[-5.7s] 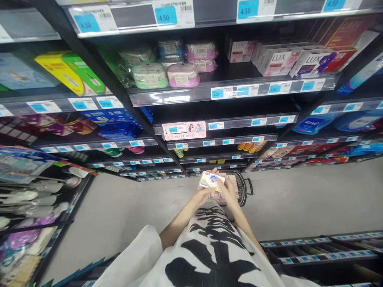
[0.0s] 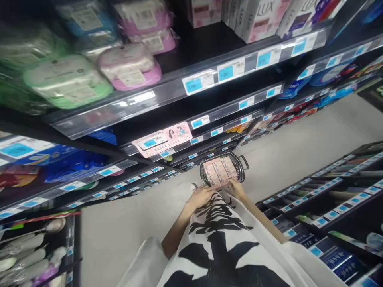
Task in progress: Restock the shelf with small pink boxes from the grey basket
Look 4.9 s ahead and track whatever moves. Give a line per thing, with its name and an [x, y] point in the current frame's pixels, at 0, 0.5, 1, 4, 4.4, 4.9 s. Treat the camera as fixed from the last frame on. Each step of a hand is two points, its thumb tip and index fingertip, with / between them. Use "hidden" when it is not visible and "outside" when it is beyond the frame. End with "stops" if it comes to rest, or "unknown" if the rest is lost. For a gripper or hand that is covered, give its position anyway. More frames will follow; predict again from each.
small pink soap box: hidden hidden [213, 166] [221, 172] [223, 173] [222, 180]
left hand: [212, 195]/[217, 194] [221, 199]/[225, 199] [214, 170]/[216, 169] [214, 173]/[215, 166] [224, 187]/[215, 166] [221, 192]/[212, 170]
right hand: [230, 185]/[225, 183] [229, 199]/[230, 201] [216, 211]/[226, 210] [226, 171]/[221, 167] [235, 171]/[230, 168] [231, 175]/[228, 177]

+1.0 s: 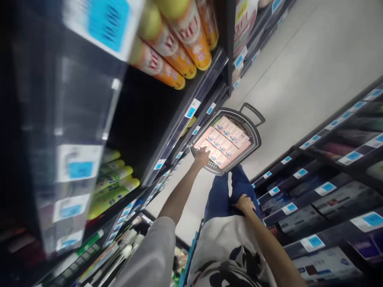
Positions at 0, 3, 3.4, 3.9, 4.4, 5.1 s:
small pink soap box: [203, 150] outside outside outside outside outside
left hand: [208, 156]/[211, 151] outside unknown
right hand: [233, 204]/[247, 195] outside/[153, 275] unknown

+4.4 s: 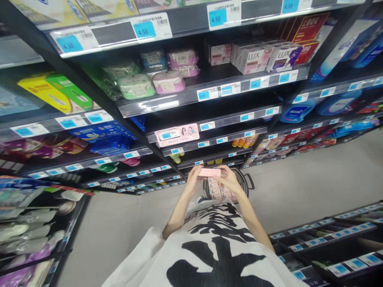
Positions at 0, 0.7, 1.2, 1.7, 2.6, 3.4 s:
small pink soap box: [209, 172] [215, 176] [210, 173] [218, 172] [230, 171] [219, 170]
left hand: [201, 166]/[204, 167] [219, 184]/[216, 173] [216, 181]/[211, 169] [216, 179]/[213, 166] [232, 188]/[242, 182] [217, 180]/[219, 165]
right hand: [214, 177]/[217, 169] [220, 168]/[217, 167] [218, 170]/[215, 168] [209, 187]/[213, 157] [233, 175]/[217, 166] [212, 183]/[207, 178]

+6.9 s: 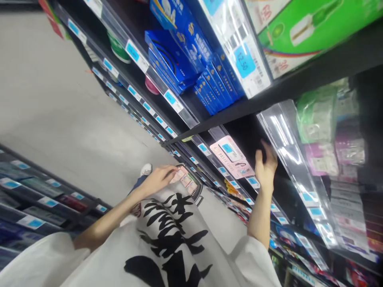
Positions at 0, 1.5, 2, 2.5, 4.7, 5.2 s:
small pink soap box: hidden hidden [182, 178] [182, 175] [207, 225] [211, 226]
left hand: [176, 171]/[179, 172] [172, 185]/[172, 183] [185, 174]/[185, 176] [184, 174]/[184, 176] [207, 217]/[205, 225] [207, 220]/[210, 216]
right hand: [258, 152]/[258, 148] [167, 213]/[164, 217] [151, 203]/[147, 213] [147, 203]/[143, 212] unknown

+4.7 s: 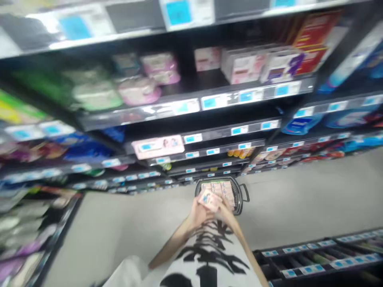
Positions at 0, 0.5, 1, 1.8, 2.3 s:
small pink soap box: [210, 200] [187, 198] [183, 199] [184, 202] [181, 189]
left hand: [201, 195]/[214, 202] [174, 197]/[191, 192] [178, 195]/[184, 190] [191, 207]/[188, 205] [184, 194]/[176, 183]

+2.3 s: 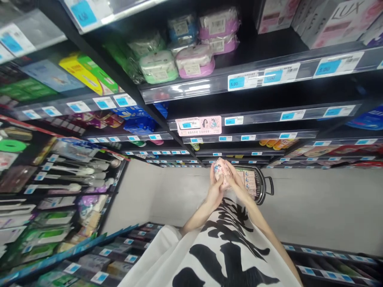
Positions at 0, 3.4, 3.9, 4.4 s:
left hand: [224, 175]/[213, 163] [231, 212]/[229, 214] unknown
right hand: [225, 175]/[224, 162] [264, 188]/[258, 187] [244, 194]/[239, 193] [232, 177]/[231, 173]

